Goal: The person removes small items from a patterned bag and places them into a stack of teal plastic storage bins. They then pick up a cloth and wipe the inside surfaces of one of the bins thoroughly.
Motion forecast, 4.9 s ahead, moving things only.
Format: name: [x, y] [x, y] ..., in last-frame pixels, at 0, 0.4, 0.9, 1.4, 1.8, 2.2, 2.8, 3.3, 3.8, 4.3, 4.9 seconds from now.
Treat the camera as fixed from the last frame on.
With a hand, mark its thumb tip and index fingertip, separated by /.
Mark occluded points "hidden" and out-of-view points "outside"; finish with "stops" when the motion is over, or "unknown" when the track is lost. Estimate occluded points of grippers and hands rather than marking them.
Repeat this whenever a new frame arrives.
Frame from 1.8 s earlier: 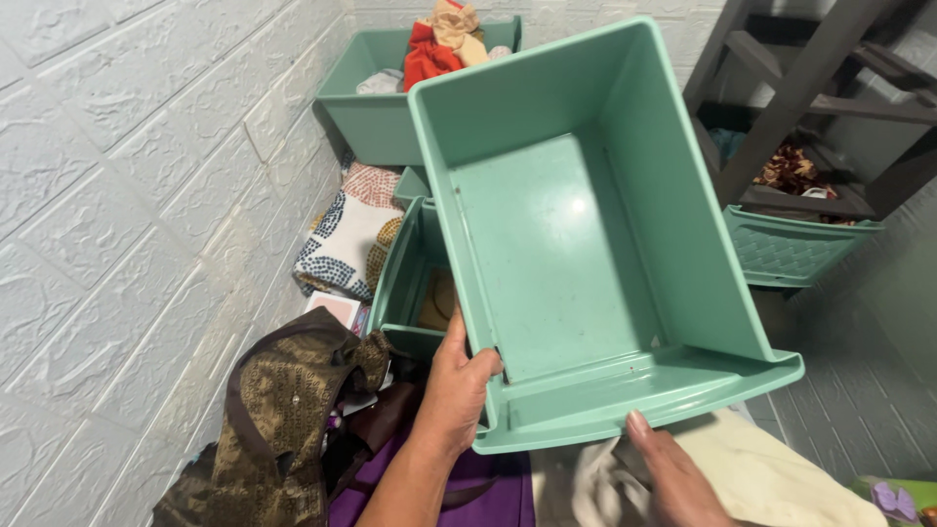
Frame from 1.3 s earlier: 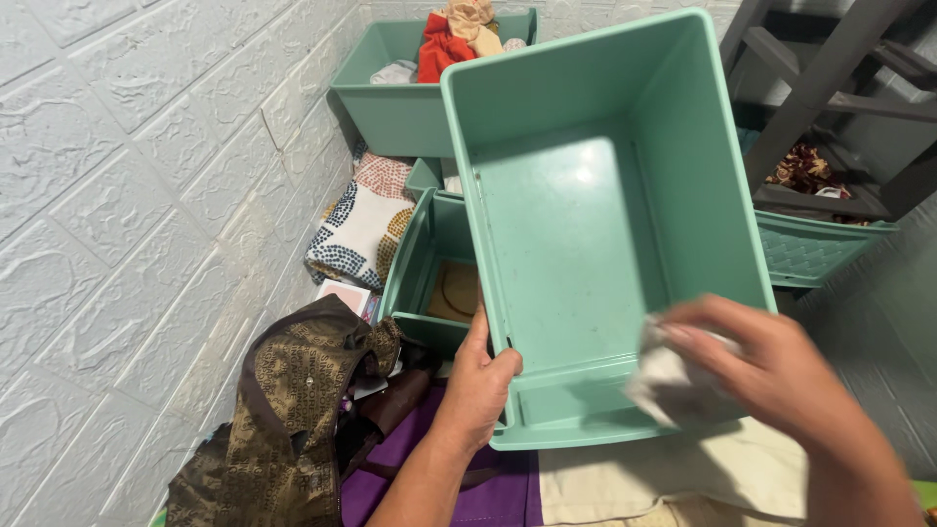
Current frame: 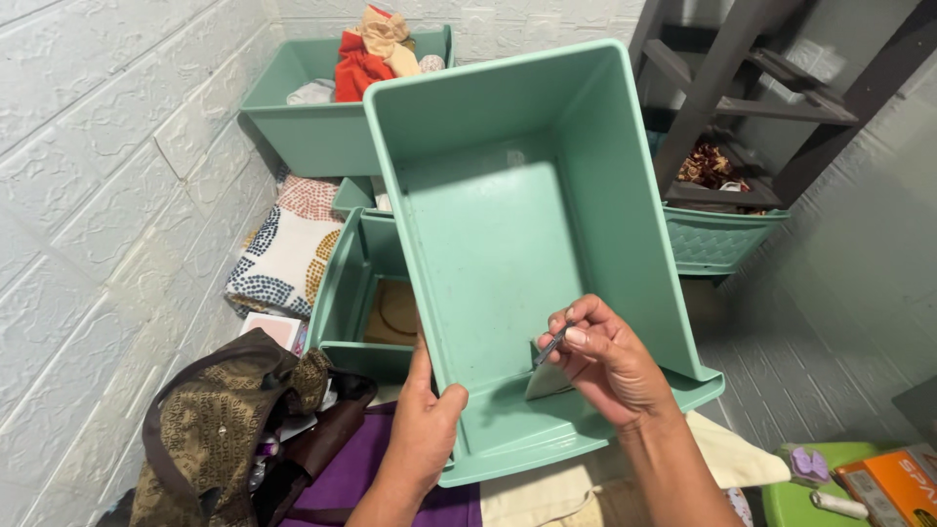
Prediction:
empty teal plastic drawer bin: [527, 263] [530, 266] [528, 266] [529, 266] [530, 259] [542, 257] stops
small black hair clip: [552, 346] [559, 346] [564, 348] [554, 352] [545, 346] [519, 371] [516, 373] [513, 374] stops
left hand: [461, 393]/[432, 318] [466, 396]/[435, 318] [467, 397]/[437, 319] [468, 399]/[437, 320] [471, 389]/[462, 312] [512, 383]/[505, 372] [508, 388]/[498, 388] [505, 387]/[498, 388] [506, 389]/[498, 391] [502, 392]/[499, 377] [508, 395]/[501, 390]
right hand: [573, 333]/[574, 319] [579, 337]/[580, 326] [581, 340]/[582, 333] [566, 348]/[575, 333] [557, 349]/[551, 332] [544, 363]/[534, 363] [536, 361]/[525, 360] [538, 362]/[526, 359] [539, 356]/[521, 357] [533, 369]/[530, 360] [541, 360]/[538, 363]

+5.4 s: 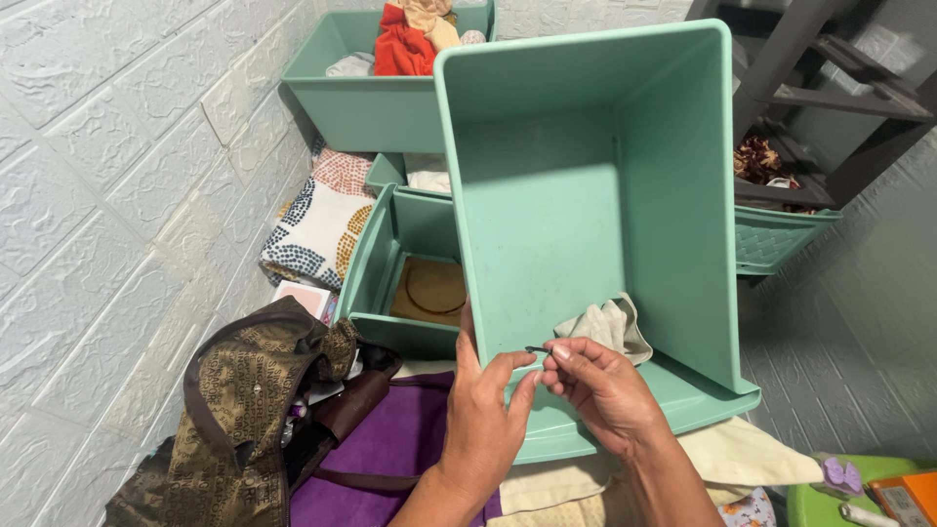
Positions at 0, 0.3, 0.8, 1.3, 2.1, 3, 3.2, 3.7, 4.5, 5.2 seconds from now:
empty teal plastic drawer bin: [586, 243] [585, 244] [585, 243] [571, 245] [560, 250] [580, 256] [587, 260] [610, 268] [602, 269] [610, 258]
off-white wiping cloth: [606, 328] [606, 328] [606, 328] [606, 328] [606, 328] [604, 245] [642, 155] [620, 138] [613, 278] [513, 144]
small black hair clip: [539, 350] [541, 348] [539, 347] [624, 334] hidden hidden hidden hidden hidden hidden
left hand: [538, 376]/[531, 360] [536, 378]/[530, 351] [533, 374]/[526, 349] [488, 382]/[519, 334] [488, 388]/[446, 310] [478, 309]/[450, 227] [482, 324]/[455, 240] [491, 346]/[478, 252] [494, 345]/[472, 246] [484, 357]/[474, 260]
right hand: [564, 350]/[551, 351] [567, 348]/[554, 354] [565, 350]/[551, 355] [639, 326]/[638, 315] [714, 307]/[717, 296] [608, 269]/[616, 250] [618, 200]/[638, 171] [592, 178]/[643, 135] [611, 266]/[626, 251] [510, 167]/[517, 130]

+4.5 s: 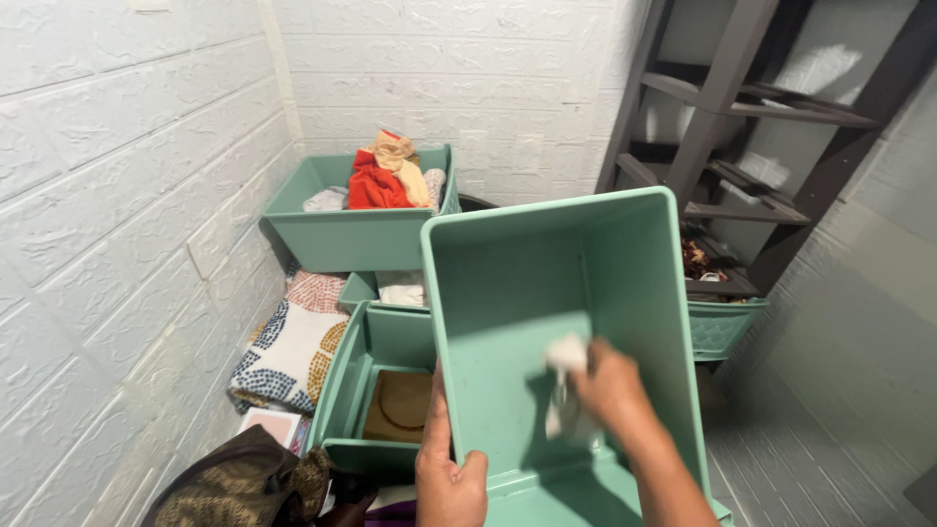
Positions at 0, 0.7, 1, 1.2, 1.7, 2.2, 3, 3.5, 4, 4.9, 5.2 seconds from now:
off-white wiping cloth: [568, 384] [470, 274] [499, 302] [483, 349] [446, 288] [487, 343] [530, 418] [445, 351] [461, 382] [457, 361] [465, 376]
left hand: [470, 459]/[441, 362] [461, 472]/[444, 375] [462, 477]/[445, 381] [457, 454]/[428, 373] [455, 463]/[427, 380] [450, 475]/[427, 385] [451, 466]/[421, 383] [452, 471]/[423, 384] stops
right hand: [571, 364]/[582, 348] [470, 284]/[473, 253] [450, 317]/[438, 294] [467, 370]/[449, 362] [461, 296]/[444, 260] [438, 336]/[436, 317] [548, 349]/[539, 349] [456, 312]/[450, 296] [451, 330]/[432, 311] [479, 315]/[482, 294] [479, 320]/[477, 308]

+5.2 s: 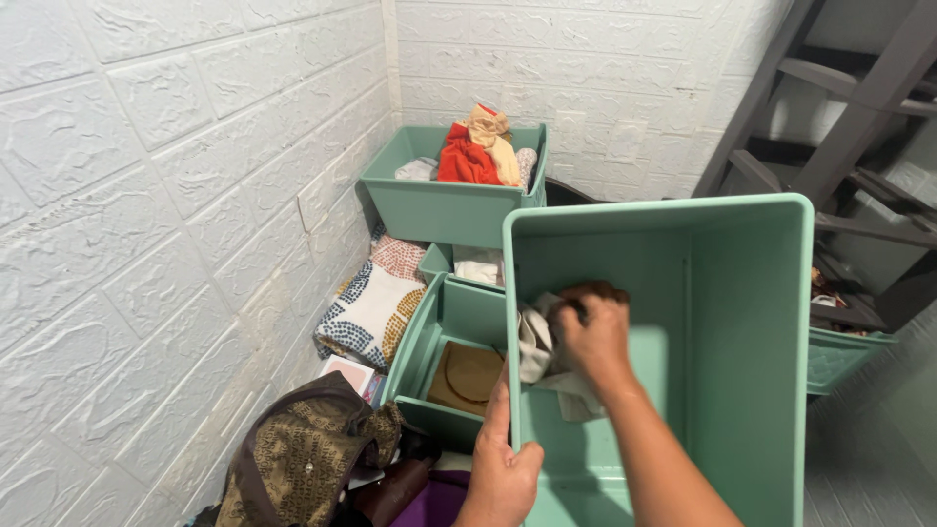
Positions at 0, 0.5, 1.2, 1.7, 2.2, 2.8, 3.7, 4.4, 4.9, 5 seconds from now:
empty teal plastic drawer bin: [656, 373] [653, 368] [659, 370] [663, 371] [665, 376] [678, 376] [663, 381] [648, 382] [635, 384] [643, 376]
off-white wiping cloth: [550, 359] [594, 380] [550, 377] [553, 376] [554, 383] [561, 358] [609, 348] [603, 403] [620, 457] [621, 451]
left hand: [527, 448]/[512, 358] [528, 447]/[511, 355] [527, 448]/[515, 356] [530, 449]/[518, 355] [530, 451]/[518, 355] [529, 452]/[523, 360] [526, 457]/[522, 368] [524, 450]/[510, 365] [518, 449]/[504, 380] [521, 462]/[510, 394]
right hand: [565, 307]/[565, 295] [614, 296]/[588, 301] [543, 313]/[532, 304] [541, 303]/[522, 279] [543, 303]/[522, 271] [568, 268]/[565, 243] [663, 255]/[655, 273] [538, 414]/[522, 384] [541, 467]/[530, 460] [550, 458]/[531, 451]

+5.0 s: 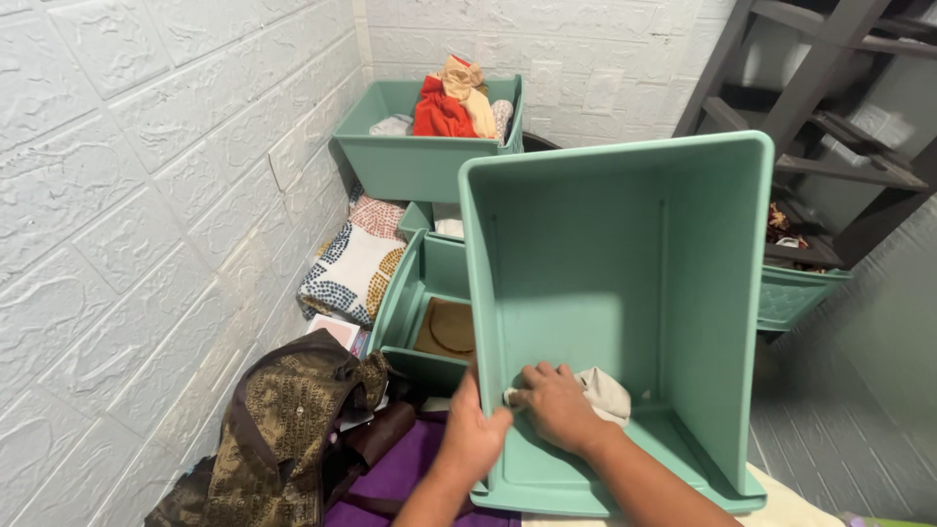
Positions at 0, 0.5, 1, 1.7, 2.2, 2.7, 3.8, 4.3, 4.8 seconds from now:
empty teal plastic drawer bin: [615, 322] [619, 310] [649, 282] [619, 307] [604, 305] [614, 305] [624, 319] stops
off-white wiping cloth: [597, 397] [574, 360] [577, 338] [641, 307] [502, 364] [518, 369] [508, 401] [562, 370] [595, 330]
left hand: [501, 410]/[489, 347] [491, 398]/[485, 330] [463, 351]/[495, 251] [489, 295]/[535, 223] [503, 257]/[519, 238] [512, 270]/[523, 244] [526, 275]/[540, 245] stops
right hand: [531, 408]/[513, 402] [577, 337]/[569, 317] [603, 305]/[598, 281] [701, 282]/[688, 265] [498, 315]/[488, 309] [435, 330]/[435, 313] [481, 378]/[478, 374] [588, 307]/[574, 304] [626, 267]/[625, 256]

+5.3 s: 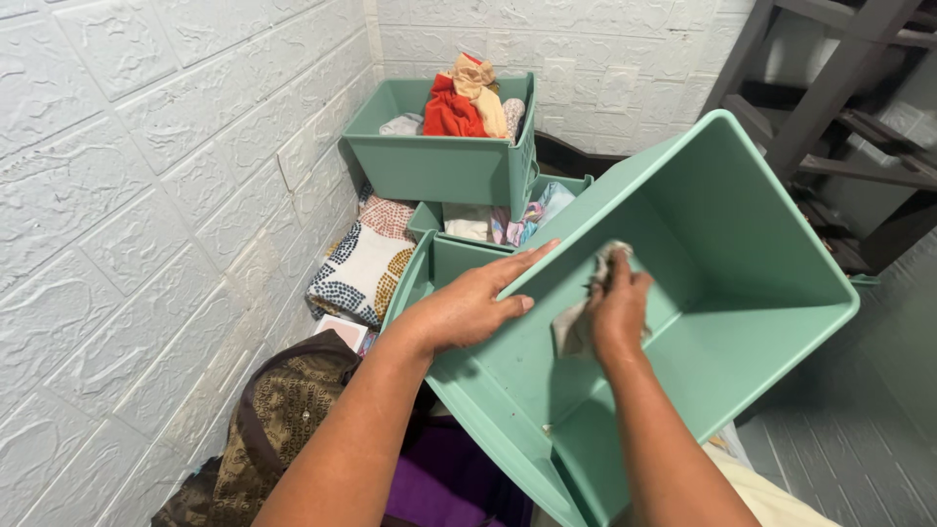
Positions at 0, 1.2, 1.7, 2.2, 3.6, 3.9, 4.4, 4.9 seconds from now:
empty teal plastic drawer bin: [641, 322] [637, 320] [691, 345] [719, 361] [668, 382] stops
off-white wiping cloth: [589, 305] [571, 398] [582, 409] [578, 412] [512, 392] [500, 395] [510, 403] [608, 428]
left hand: [529, 305]/[556, 239] [522, 289]/[533, 241] [522, 385]/[452, 332] [540, 373]/[532, 341] [482, 352]/[479, 320] [484, 354]/[480, 317] [483, 362]/[476, 318] [486, 367]/[475, 318]
right hand: [600, 282]/[616, 250] [558, 425]/[545, 424] [552, 435]/[550, 419] [563, 437]/[550, 396] [515, 391]/[505, 381] [505, 395]/[490, 381] [496, 414]/[500, 410] [605, 430]/[599, 413]

